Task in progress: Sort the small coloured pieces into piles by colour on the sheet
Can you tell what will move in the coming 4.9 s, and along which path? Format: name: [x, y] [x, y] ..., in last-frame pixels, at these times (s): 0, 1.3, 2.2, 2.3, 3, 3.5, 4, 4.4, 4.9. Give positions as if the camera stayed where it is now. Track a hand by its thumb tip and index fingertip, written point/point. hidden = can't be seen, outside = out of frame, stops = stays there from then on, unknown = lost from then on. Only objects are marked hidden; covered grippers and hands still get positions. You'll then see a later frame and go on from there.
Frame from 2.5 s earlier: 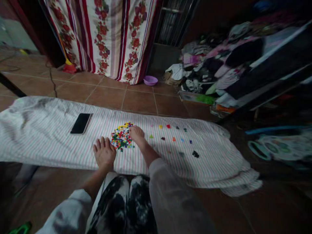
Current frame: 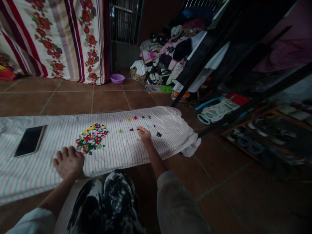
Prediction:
small black piece: [138, 129] [163, 135] [161, 135] [161, 134] hidden hidden hidden hidden hidden
right hand: [139, 131]/[136, 128] [165, 135]/[164, 133] [163, 135]/[161, 132] [164, 135]/[162, 132] [120, 141]/[116, 139] [106, 139]/[102, 137] [105, 138]/[102, 135] [107, 141]/[101, 136] [108, 140]/[103, 137]

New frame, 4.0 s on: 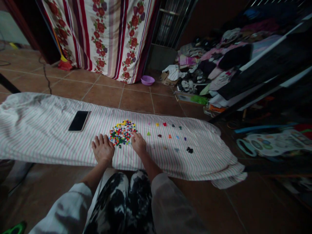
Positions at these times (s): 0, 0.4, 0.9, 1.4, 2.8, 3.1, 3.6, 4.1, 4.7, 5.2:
small grey piece: hidden hidden hidden hidden hidden hidden hidden hidden [125, 132] [145, 134]
right hand: [134, 137]/[131, 133] [135, 140]/[130, 134] [136, 140]/[132, 135] [134, 141]/[129, 135] [130, 133]/[128, 132] [128, 132]/[125, 132] [129, 131]/[126, 131] [126, 131]/[125, 132] [126, 132]/[126, 131] [144, 136]/[143, 134]

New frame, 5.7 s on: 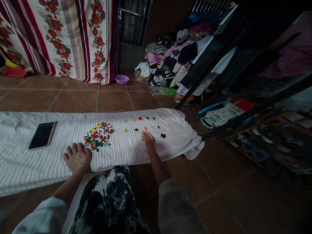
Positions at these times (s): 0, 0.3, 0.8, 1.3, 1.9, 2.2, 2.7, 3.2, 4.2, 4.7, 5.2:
small grey piece: [143, 133] [150, 134] [152, 137] stops
right hand: [143, 135]/[142, 132] [152, 136]/[150, 133] [155, 137]/[152, 136] [152, 138]/[150, 136] [152, 139]/[150, 136] [152, 139]/[150, 136] [152, 139]/[151, 136] [153, 138]/[152, 136] [101, 124]/[98, 125] [99, 123]/[98, 125] [99, 123]/[97, 124]

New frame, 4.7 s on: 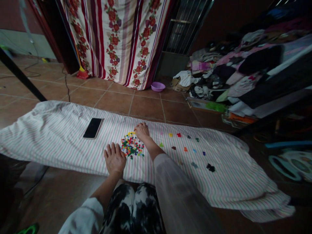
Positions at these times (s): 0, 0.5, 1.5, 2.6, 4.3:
small black piece: hidden [134, 131] [144, 140] [214, 170] [210, 166]
left hand: [121, 152]/[117, 144] [121, 152]/[117, 144] [122, 153]/[119, 147] [122, 153]/[120, 150] unknown
right hand: [136, 130]/[134, 131] [135, 129]/[133, 130] [145, 143]/[142, 142] [220, 174]/[214, 168] [209, 169]/[206, 164]

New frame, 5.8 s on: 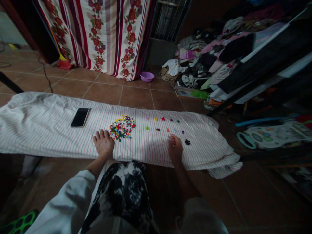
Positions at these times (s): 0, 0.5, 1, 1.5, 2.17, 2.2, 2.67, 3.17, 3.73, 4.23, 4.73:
small dark green piece: hidden hidden hidden hidden hidden hidden [129, 128] [147, 125] [156, 125] [161, 125] [177, 121]
right hand: [171, 140]/[170, 136] [126, 138]/[123, 137] [126, 133]/[124, 133] [126, 132]/[124, 132] [125, 131]/[123, 131] [125, 131]/[123, 131] [129, 131]/[126, 129] [146, 128]/[144, 126] [154, 127]/[153, 124] [162, 127]/[160, 125] [179, 123]/[176, 122]

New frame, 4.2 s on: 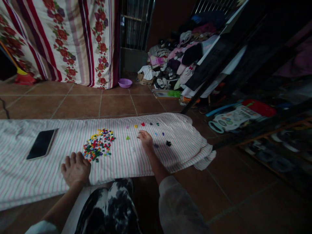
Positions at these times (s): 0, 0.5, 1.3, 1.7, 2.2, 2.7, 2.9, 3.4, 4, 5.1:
small dark green piece: [139, 133] [156, 125] [154, 124] [151, 123] [157, 124] stops
small coloured piece: hidden hidden hidden hidden hidden hidden hidden hidden [105, 136] [122, 132]
right hand: [141, 134]/[139, 131] [157, 126]/[155, 124] [155, 126]/[153, 124] [152, 124]/[151, 122] [115, 141]/[113, 140] [109, 142]/[107, 142] [109, 141]/[106, 140] [107, 140]/[104, 141] [104, 136]/[105, 135] [122, 132]/[123, 131]

